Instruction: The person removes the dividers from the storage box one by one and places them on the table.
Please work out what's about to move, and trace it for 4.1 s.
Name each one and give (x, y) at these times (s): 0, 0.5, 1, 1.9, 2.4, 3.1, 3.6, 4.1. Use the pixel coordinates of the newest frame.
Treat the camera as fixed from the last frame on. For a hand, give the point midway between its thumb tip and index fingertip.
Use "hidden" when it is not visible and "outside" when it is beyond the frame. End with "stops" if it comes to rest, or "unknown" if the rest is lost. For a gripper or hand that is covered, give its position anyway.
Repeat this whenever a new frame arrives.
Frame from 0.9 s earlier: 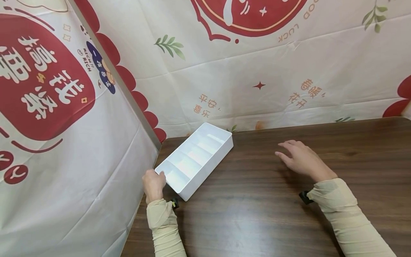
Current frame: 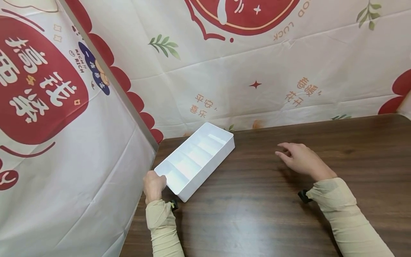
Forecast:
white plastic storage box: (195, 160) (202, 161) (210, 162) (230, 164) (237, 163) (246, 161) (251, 159) (252, 160)
left hand: (166, 180) (171, 178) (177, 176) (193, 170) (200, 167) (209, 162) (213, 159) (215, 163)
right hand: (283, 150) (284, 151) (285, 151) (285, 152) (288, 151) (298, 151) (305, 152) (307, 155)

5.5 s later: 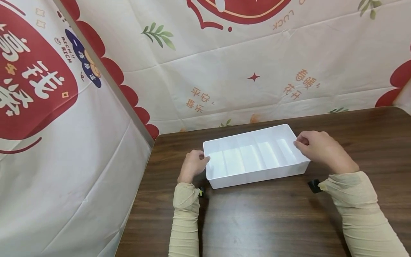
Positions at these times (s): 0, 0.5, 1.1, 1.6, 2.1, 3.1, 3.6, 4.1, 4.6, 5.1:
right hand: (303, 145) (290, 144) (283, 145) (281, 148) (281, 150) (283, 152) stops

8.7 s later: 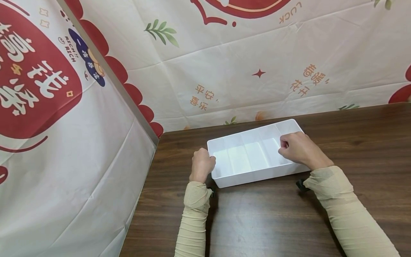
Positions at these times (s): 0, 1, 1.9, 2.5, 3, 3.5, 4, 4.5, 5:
white plastic divider panel: (283, 144) (283, 143) (284, 141) (286, 139) (288, 137) stops
right hand: (291, 150) (292, 147) (292, 143) (292, 139) (295, 138) (295, 137) (296, 136) stops

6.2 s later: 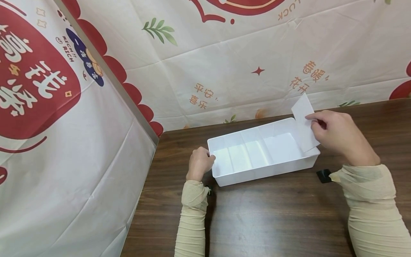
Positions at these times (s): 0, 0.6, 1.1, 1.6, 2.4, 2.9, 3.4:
white plastic divider panel: (306, 123) (326, 117) (338, 122) (340, 127) (339, 134) (337, 136) (338, 138)
right hand: (317, 120) (340, 115) (350, 118) (353, 123) (351, 130) (349, 133) (351, 135)

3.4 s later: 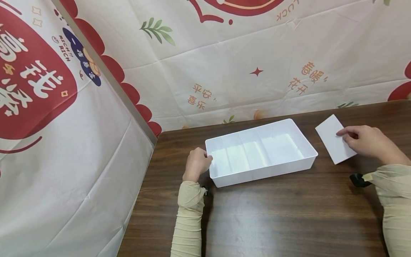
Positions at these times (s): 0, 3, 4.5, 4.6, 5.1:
white plastic divider panel: (336, 139) hidden (327, 147) stops

